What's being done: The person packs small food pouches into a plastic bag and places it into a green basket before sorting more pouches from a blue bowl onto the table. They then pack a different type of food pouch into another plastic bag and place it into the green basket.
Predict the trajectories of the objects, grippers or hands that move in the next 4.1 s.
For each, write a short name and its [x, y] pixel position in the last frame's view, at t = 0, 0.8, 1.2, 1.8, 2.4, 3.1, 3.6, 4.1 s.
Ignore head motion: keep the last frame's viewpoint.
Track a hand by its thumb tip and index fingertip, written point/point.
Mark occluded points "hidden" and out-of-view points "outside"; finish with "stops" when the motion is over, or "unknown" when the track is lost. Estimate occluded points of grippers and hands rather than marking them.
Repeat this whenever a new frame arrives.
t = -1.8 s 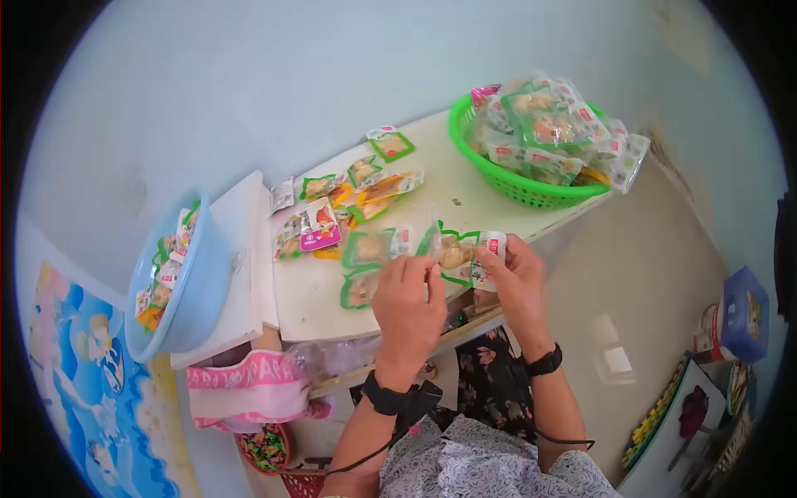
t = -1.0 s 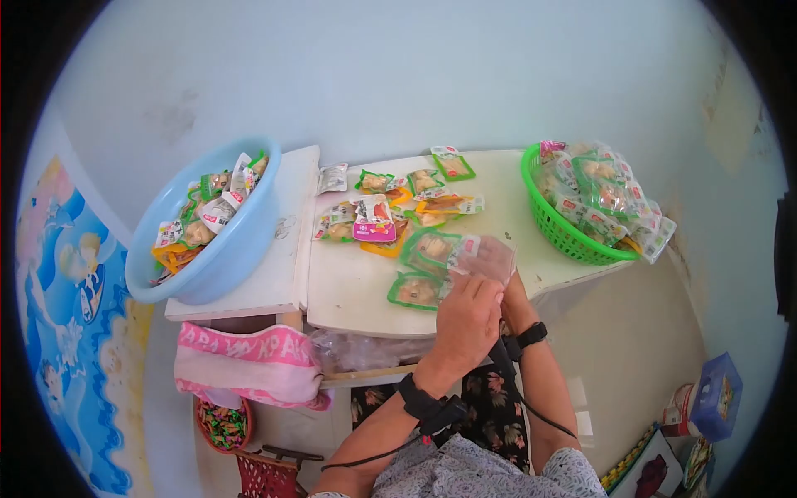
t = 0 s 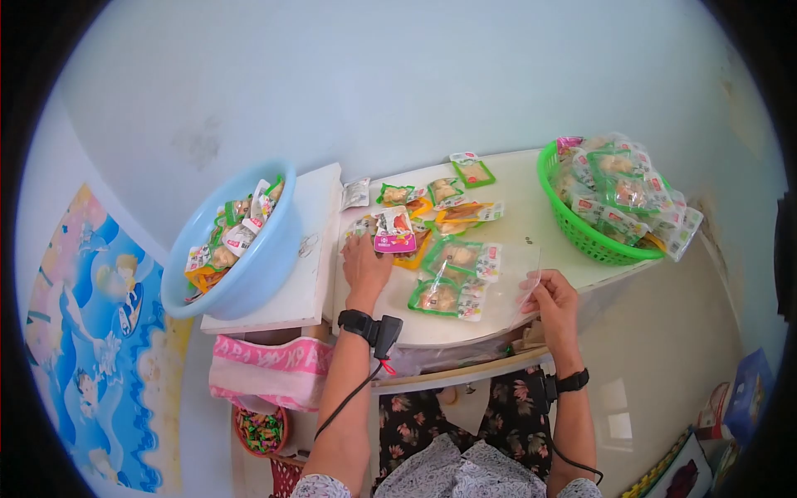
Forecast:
clear zip bag of green pouches: [468, 279] [476, 279] [476, 279] [478, 280] [461, 276] [489, 275] [467, 283] [450, 286]
green-edged food pouch: [364, 232] [413, 282] [523, 318] [557, 304] [561, 283] [530, 302] [510, 292] [466, 290]
left hand: [385, 252]/[368, 237] [370, 286]/[384, 274] [478, 327]/[472, 299] [517, 310]/[510, 299] [483, 292]/[480, 295] [469, 284]/[469, 278] [503, 310]/[502, 306] [513, 309]/[514, 303]
right hand: [535, 283]/[530, 276] [559, 291]/[553, 284] [544, 320]/[538, 316] [574, 311]/[566, 313] [581, 293]/[572, 289] [547, 305]/[551, 311] [529, 288]/[524, 293] [492, 288]/[488, 279]

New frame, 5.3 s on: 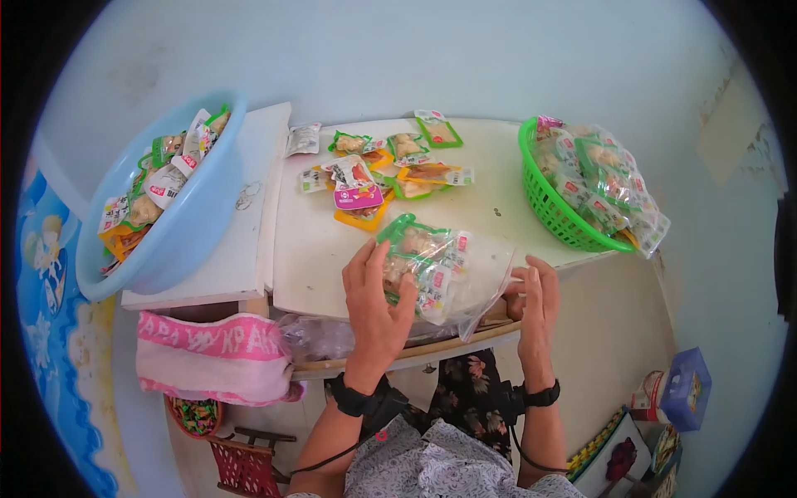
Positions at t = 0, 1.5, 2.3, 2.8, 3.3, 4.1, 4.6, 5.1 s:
clear zip bag of green pouches: [436, 271] [431, 245] [442, 241] [447, 252] [442, 259] [462, 249] [415, 239] [440, 245]
left hand: [404, 278]/[385, 243] [410, 256]/[407, 226] [383, 201]/[388, 190] [367, 206]/[377, 183] [394, 244]/[373, 179] [443, 303]/[421, 251] [425, 296]/[407, 249] [431, 298]/[415, 258]
right hand: [524, 274]/[530, 258] [473, 206]/[472, 119] [514, 201]/[519, 165] [522, 214]/[530, 169] [489, 222]/[472, 216] [514, 223]/[497, 214] [442, 278]/[474, 218] [459, 277]/[463, 247]

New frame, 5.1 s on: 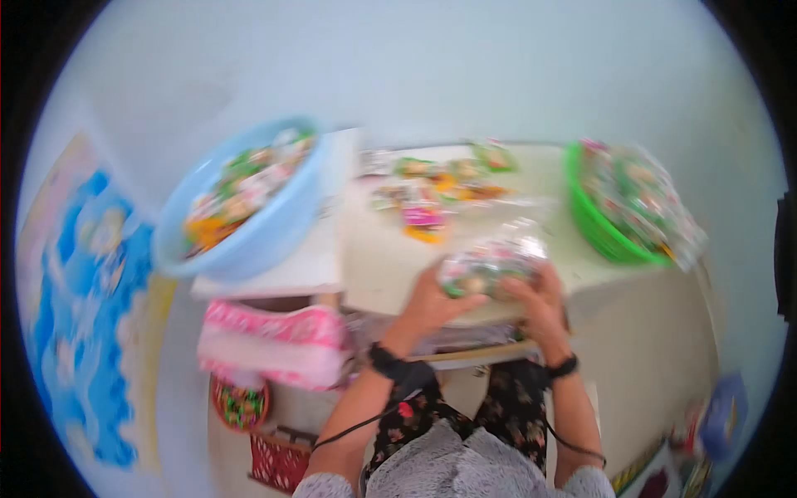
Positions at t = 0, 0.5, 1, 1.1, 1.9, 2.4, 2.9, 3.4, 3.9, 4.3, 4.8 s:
clear zip bag of green pouches: [493, 255] [496, 256] [485, 261] [487, 263] [488, 250] [496, 255] [472, 237] [472, 236] [478, 244] [487, 245] [482, 262]
left hand: [483, 301]/[471, 267] [476, 292]/[462, 245] [471, 261]/[471, 245] [473, 257]/[474, 242] [441, 221]/[464, 235] [451, 238]/[460, 222] [484, 304]/[452, 238] [470, 296]/[456, 249] [474, 282]/[472, 250] [461, 257]/[458, 238] [464, 256]/[427, 194]
right hand: [509, 283]/[513, 257] [504, 282]/[514, 246] [521, 242]/[514, 234] [524, 233]/[515, 231] [532, 242]/[516, 234] [531, 251]/[520, 247] [511, 237]/[522, 239] [512, 238]/[502, 232] [519, 250]/[508, 247] [524, 229]/[517, 244] [516, 248]/[526, 264]

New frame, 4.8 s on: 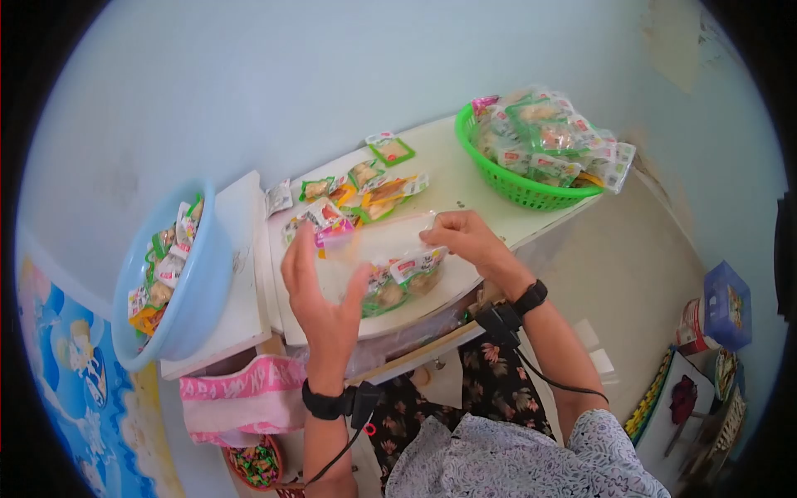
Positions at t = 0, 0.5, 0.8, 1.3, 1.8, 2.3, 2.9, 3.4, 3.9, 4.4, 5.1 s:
clear zip bag of green pouches: [389, 264] [394, 272] [395, 274] [392, 240] [447, 89] [491, 105] [487, 110] [484, 111] stops
left hand: [362, 268]/[303, 224] [390, 297]/[356, 246] [400, 307]/[374, 262] [400, 272]/[387, 250] [464, 107]/[438, 93] [500, 124]/[472, 117] [491, 120]/[468, 123] [493, 127]/[467, 113] [377, 233]/[361, 204] [350, 375]/[345, 364] [329, 369]/[311, 357]
right hand: [422, 237]/[439, 249] [419, 235]/[426, 205] [416, 279]/[409, 221] [453, 234]/[441, 215] [463, 230]/[447, 217] [457, 245]/[447, 236] [452, 250]/[447, 242] [446, 250]/[445, 245] [444, 247]/[438, 244] stops

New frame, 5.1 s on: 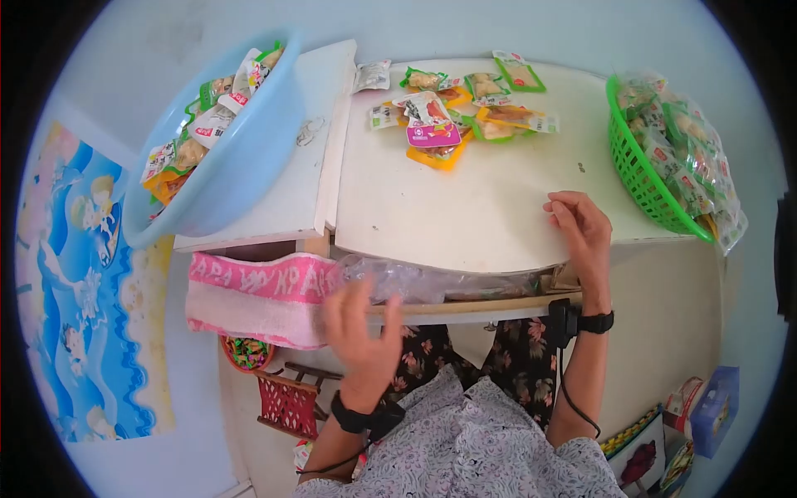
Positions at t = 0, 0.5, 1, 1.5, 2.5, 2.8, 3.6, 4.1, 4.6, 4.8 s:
clear zip bag: [380, 280] [409, 299] [517, 293] [472, 313] [415, 235] [481, 249] [498, 262] [486, 227] [476, 210] [461, 204]
left hand: [380, 297]/[366, 278] [387, 322]/[388, 312] [457, 325]/[390, 258] [452, 308]/[454, 288] [427, 253]/[407, 222] [525, 293]/[518, 256] [416, 270]/[421, 250] [399, 236]/[406, 231] [398, 237]/[386, 220] [403, 233]/[361, 183]
right hand: [558, 206]/[552, 200] [574, 212]/[567, 201] [540, 286]/[536, 272] [503, 320]/[519, 262] [542, 287]/[533, 270] [527, 272]/[518, 271] [575, 257]/[554, 271] [580, 241]/[559, 243] [572, 204]/[565, 215] [544, 192]/[540, 200]

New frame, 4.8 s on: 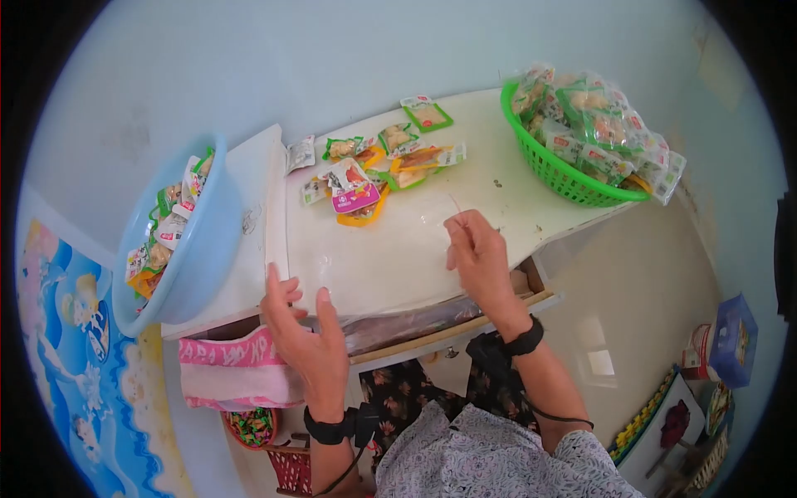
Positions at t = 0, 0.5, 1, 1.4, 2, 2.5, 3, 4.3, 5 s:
clear zip bag: [386, 255] [372, 268] [372, 268] [372, 268] [372, 268] [372, 268] [372, 268] [392, 270] [374, 272]
yellow-edged food pouch: [427, 157] [427, 157] [421, 162] [462, 154] [485, 188] [501, 216] [511, 220] [447, 268] [370, 276]
left hand: [331, 293]/[288, 260] [413, 295]/[395, 258] [411, 296]/[391, 259] [412, 295]/[393, 258] [414, 296]/[394, 259] [416, 298]/[396, 259] [405, 284]/[373, 254] [453, 299]/[451, 297] [440, 286]/[437, 279]
right hand: [451, 224]/[452, 232] [450, 202]/[451, 202] [450, 169]/[435, 150] [492, 166]/[490, 162] [518, 198]/[513, 190] [526, 223]/[536, 189] [535, 226]/[544, 197] [475, 259]/[471, 239] [442, 251]/[431, 241]

